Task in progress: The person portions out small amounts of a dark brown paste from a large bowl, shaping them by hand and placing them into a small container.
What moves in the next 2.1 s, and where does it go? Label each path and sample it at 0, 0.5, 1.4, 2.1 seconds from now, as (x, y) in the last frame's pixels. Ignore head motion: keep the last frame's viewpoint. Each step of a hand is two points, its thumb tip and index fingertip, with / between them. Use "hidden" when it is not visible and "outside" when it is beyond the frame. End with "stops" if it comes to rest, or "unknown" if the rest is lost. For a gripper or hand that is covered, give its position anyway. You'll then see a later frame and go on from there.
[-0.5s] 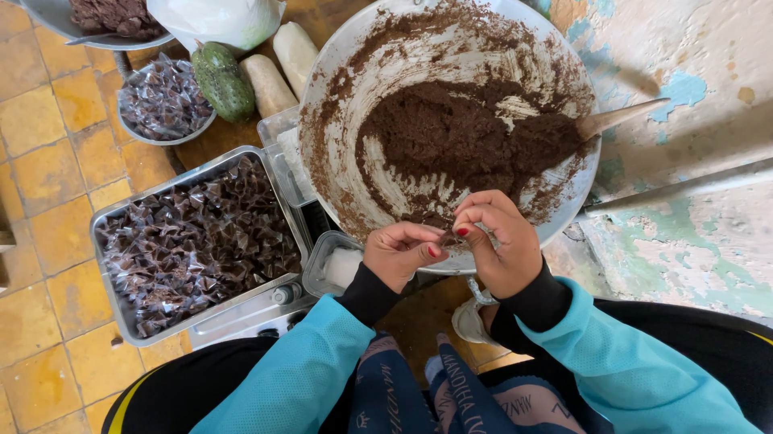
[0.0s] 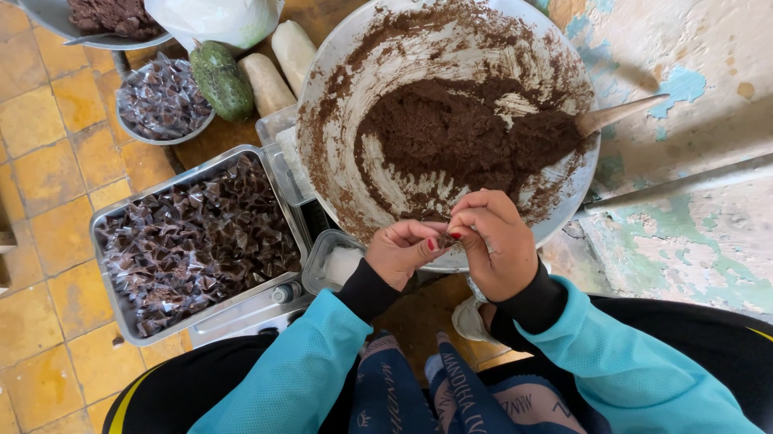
left hand: (433, 241)/(435, 238) (426, 245)/(436, 228) (442, 242)/(445, 234) (406, 231)/(418, 204)

